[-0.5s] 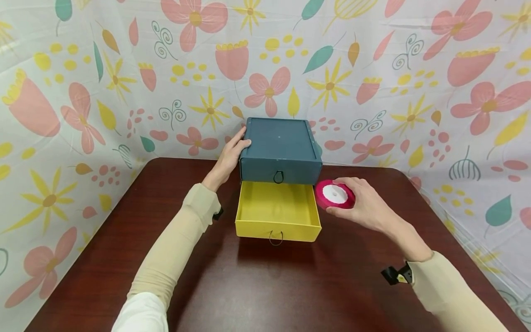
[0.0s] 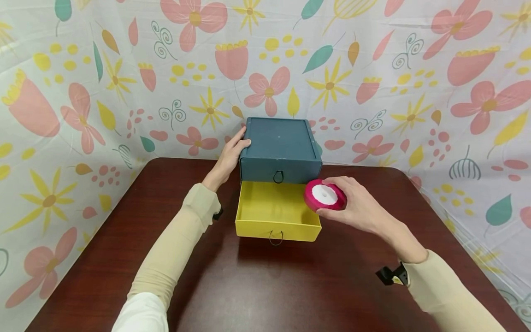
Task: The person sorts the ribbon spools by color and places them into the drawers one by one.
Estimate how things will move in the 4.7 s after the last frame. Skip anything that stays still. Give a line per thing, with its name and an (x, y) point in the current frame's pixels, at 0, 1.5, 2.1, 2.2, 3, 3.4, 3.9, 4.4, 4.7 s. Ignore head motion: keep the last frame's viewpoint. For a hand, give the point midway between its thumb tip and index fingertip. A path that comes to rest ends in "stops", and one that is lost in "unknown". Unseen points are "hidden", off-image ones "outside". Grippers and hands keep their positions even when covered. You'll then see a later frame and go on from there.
pink-red ribbon spool: (324, 196) (277, 202) stops
right hand: (330, 200) (286, 205) (286, 202) (287, 202) (285, 257) (276, 252) (276, 247) stops

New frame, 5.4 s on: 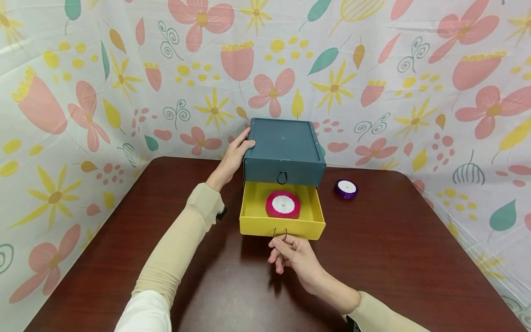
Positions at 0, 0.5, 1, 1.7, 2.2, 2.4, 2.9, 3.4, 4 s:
yellow drawer with ring handle: (282, 213) (282, 209) (280, 207) (280, 203) (280, 200) (280, 199) (280, 196) stops
right hand: (280, 244) (280, 238) (279, 233) (279, 224) (279, 218) (279, 216) (279, 209) (279, 206) (279, 203)

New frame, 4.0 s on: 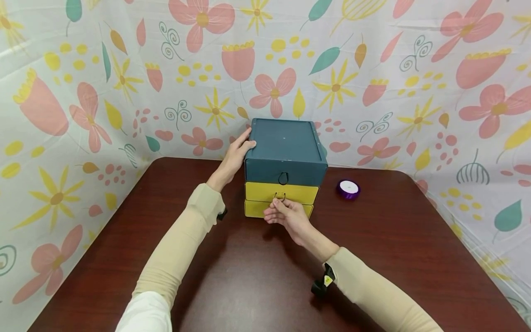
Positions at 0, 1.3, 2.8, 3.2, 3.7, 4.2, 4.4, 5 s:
yellow drawer with ring handle: (278, 209) (278, 210) (279, 217) (279, 222) (279, 226) (279, 229) stops
right hand: (280, 203) (280, 218) (280, 235) (280, 243) (279, 252) (280, 261) (283, 265) (327, 205)

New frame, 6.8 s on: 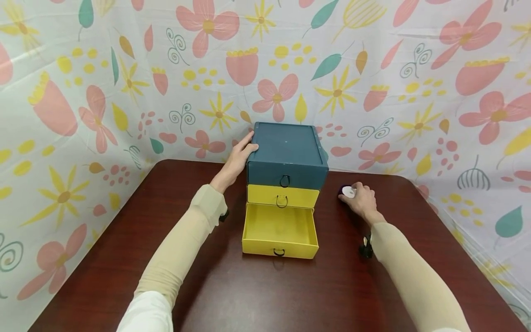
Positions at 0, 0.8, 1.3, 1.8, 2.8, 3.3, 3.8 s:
purple ribbon spool: (348, 194) (342, 199) (336, 205) (331, 211) (300, 220) (289, 222) (286, 219)
right hand: (355, 192) (349, 200) (342, 206) (335, 212) (306, 225) (294, 226) (301, 229)

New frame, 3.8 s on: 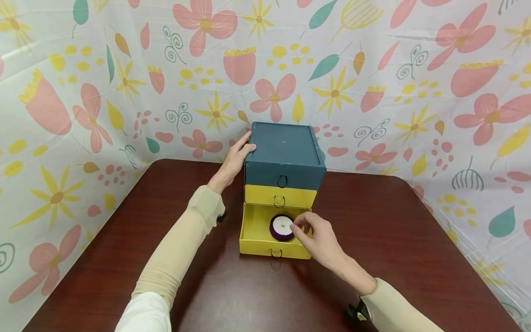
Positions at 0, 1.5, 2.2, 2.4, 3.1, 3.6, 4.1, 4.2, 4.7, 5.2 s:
yellow drawer with ring handle: (277, 232) (277, 231) (279, 228) (279, 228) (277, 224) (277, 221) (277, 219) stops
right hand: (299, 229) (278, 260) (279, 254) (280, 252) (278, 242) (277, 237) (277, 234) (277, 234) (277, 231) (277, 228)

